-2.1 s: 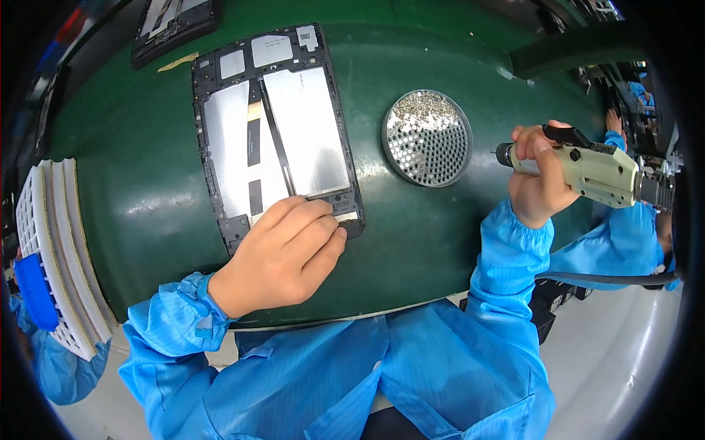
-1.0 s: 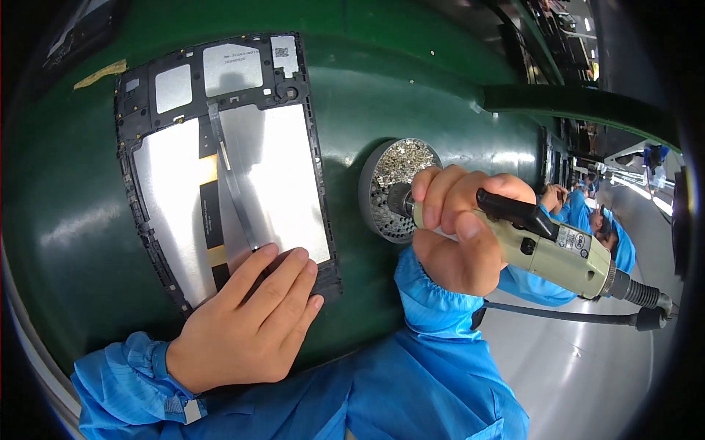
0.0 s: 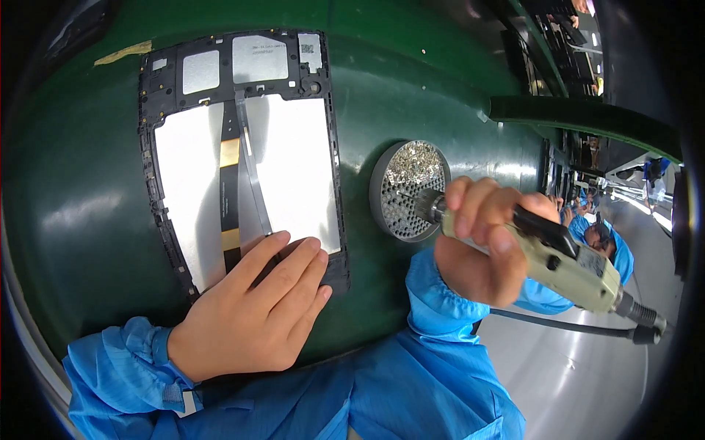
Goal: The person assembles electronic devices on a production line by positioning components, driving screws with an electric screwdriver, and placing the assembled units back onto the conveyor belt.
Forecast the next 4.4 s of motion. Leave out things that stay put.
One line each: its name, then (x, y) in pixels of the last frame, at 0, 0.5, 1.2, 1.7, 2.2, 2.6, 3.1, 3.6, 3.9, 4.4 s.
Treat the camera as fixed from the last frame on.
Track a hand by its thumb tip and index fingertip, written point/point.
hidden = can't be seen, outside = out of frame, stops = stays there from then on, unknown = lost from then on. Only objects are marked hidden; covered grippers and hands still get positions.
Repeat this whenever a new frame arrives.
pale green electric screwdriver: (542, 260) (501, 368) (485, 370) (534, 315) (546, 248) (542, 244) (537, 347) (485, 390) (470, 411) (473, 402)
black tablet chassis with silver panel: (242, 167) (238, 180) (236, 178) (250, 170) (265, 163) (259, 161) (258, 170) (248, 181) (235, 187) (243, 185)
left hand: (307, 301)/(321, 288) (307, 299)/(318, 279) (312, 301)/(318, 280) (311, 299)/(322, 277) (326, 283)/(338, 266) (327, 284)/(337, 269) (309, 296)/(317, 284) (311, 295)/(312, 284) (305, 301)/(307, 291) (311, 297)/(314, 285)
right hand: (502, 245)/(546, 196) (438, 357)/(478, 323) (416, 354)/(456, 328) (481, 306)/(525, 265) (491, 221)/(523, 183) (478, 216)/(513, 181) (495, 340)/(544, 295) (409, 375)/(452, 347) (389, 384)/(432, 364) (388, 374)/(429, 356)

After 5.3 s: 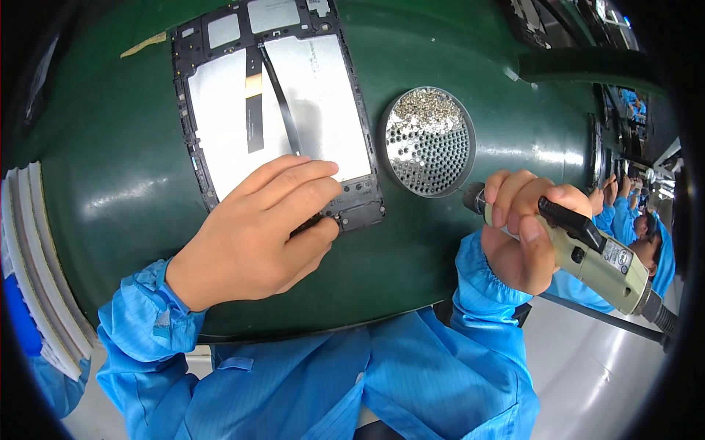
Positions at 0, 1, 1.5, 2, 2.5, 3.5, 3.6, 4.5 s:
pale green electric screwdriver: (582, 251) (584, 229) (582, 186) (593, 169) (560, 178) (543, 163) (543, 160) (590, 197)
black tablet chassis with silver panel: (275, 115) (286, 100) outside outside stops
left hand: (312, 244)/(318, 230) (281, 219)/(312, 193) (240, 5)/outside (278, 50)/(282, 20) (279, 51)/(284, 21) (280, 51)/(284, 22) (280, 51)/(284, 22) (386, 32)/(387, 1)
right hand: (529, 230)/(564, 188) (548, 201)/(574, 173) (550, 170)/(565, 133) (544, 145)/(552, 97) (472, 150)/(505, 94) (457, 143)/(489, 93) (458, 145)/(491, 92) (557, 170)/(571, 150)

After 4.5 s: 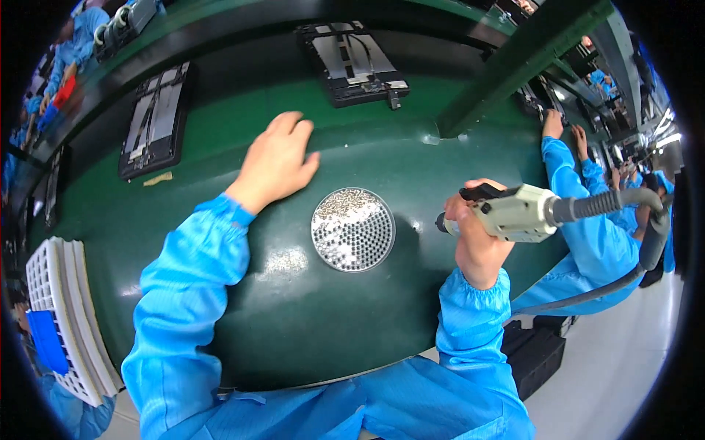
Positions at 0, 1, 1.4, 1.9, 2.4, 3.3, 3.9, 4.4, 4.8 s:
pale green electric screwdriver: (509, 213) (503, 213) (508, 201) (498, 206) (494, 204) (482, 246) (302, 311) (286, 303) (281, 309)
black tablet chassis with silver panel: (352, 64) (244, 171) (222, 235) (220, 240) (220, 234) (226, 227) (229, 228) stops
left hand: (312, 151)/(306, 125) (220, 237)/(231, 197) (229, 307)/(233, 270) (271, 310)/(275, 293) (278, 296)/(276, 284) (286, 311)/(289, 297) (281, 308)/(290, 295) (288, 310)/(290, 294) (287, 308)/(288, 290)
right hand: (461, 208)/(472, 184) (462, 205)/(477, 183) (463, 192)/(475, 168) (452, 198)/(463, 172) (447, 195)/(460, 169) (445, 239)/(464, 185) (298, 329)/(301, 286) (287, 320)/(287, 280) (282, 324)/(283, 289)

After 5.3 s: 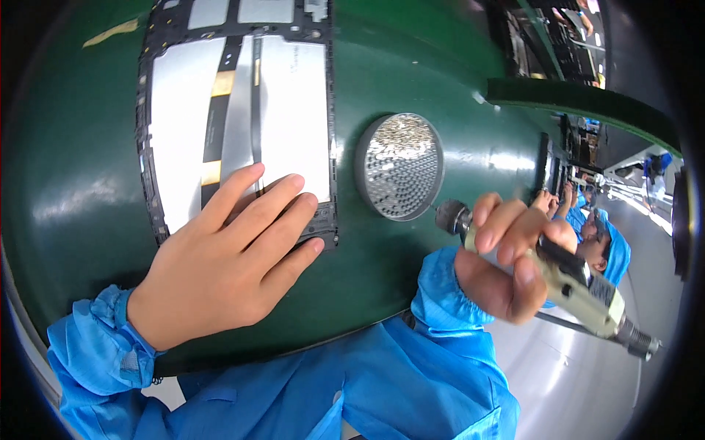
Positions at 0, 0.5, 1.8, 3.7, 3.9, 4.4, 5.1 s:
pale green electric screwdriver: (562, 280) (548, 215) (507, 350) (559, 235) (558, 235) (547, 221) (546, 207)
black tablet chassis with silver panel: (240, 121) (251, 112) (244, 117) (238, 105) (238, 103) outside hidden
left hand: (283, 262)/(307, 245) (306, 253)/(333, 233) (295, 262)/(297, 250) (271, 261)/(288, 245) (260, 259)/(282, 239) outside (297, 28)/(311, 13)
right hand: (524, 276)/(563, 225) (491, 201)/(525, 148) (426, 354)/(486, 296) (526, 216)/(545, 182) (526, 216)/(545, 183) (511, 200)/(532, 176) (507, 187)/(519, 159)

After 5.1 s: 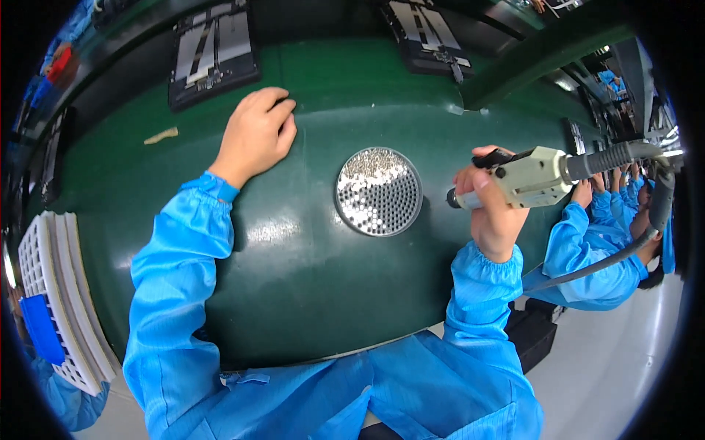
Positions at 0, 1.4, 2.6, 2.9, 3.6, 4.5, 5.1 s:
pale green electric screwdriver: (523, 180) (437, 179) (513, 181) (508, 180) (524, 183) (528, 181) (522, 183)
black tablet chassis with silver panel: (426, 33) (426, 33) (370, 29) (358, 18) (261, 187) (270, 192) (269, 188)
left hand: (286, 117)/(291, 103) (289, 118)/(292, 108) (371, 73)/(376, 45) (341, 46)/(349, 24) (238, 272)/(237, 242) (292, 300)/(303, 283) (313, 283)/(318, 267)
right hand: (473, 178)/(479, 148) (394, 183)/(407, 139) (479, 170)/(491, 155) (473, 171)/(488, 155) (483, 174)/(494, 155) (487, 170)/(493, 149) (481, 172)/(486, 149)

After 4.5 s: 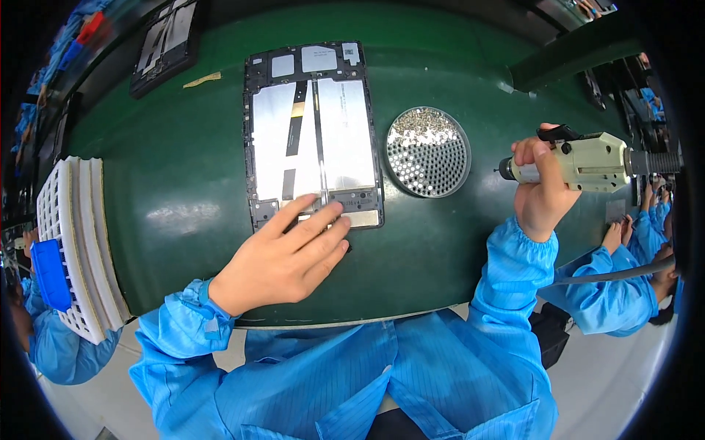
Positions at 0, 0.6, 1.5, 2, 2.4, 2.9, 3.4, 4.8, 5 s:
pale green electric screwdriver: (578, 163) (573, 164) (579, 179) (576, 191) (484, 255) (430, 230) (437, 233) (492, 130) (492, 132)
black tablet chassis with silver panel: (313, 137) (312, 125) (308, 131) (304, 137) (300, 132) (305, 140) (308, 142) (299, 124) (298, 126)
left hand: (322, 255)/(336, 238) (347, 239)/(356, 222) (351, 242)/(356, 221) (355, 239)/(356, 220) (349, 237)/(362, 215) (357, 235)/(359, 213) (357, 237)/(360, 215) (342, 226)/(356, 209) (342, 228)/(348, 216)
right hand: (540, 144)/(546, 125) (534, 145)/(539, 124) (543, 160)/(547, 127) (544, 175)/(550, 133) (443, 266)/(457, 199) (399, 249)/(410, 194) (396, 247)/(420, 199) (449, 139)/(469, 97) (447, 143)/(465, 99)

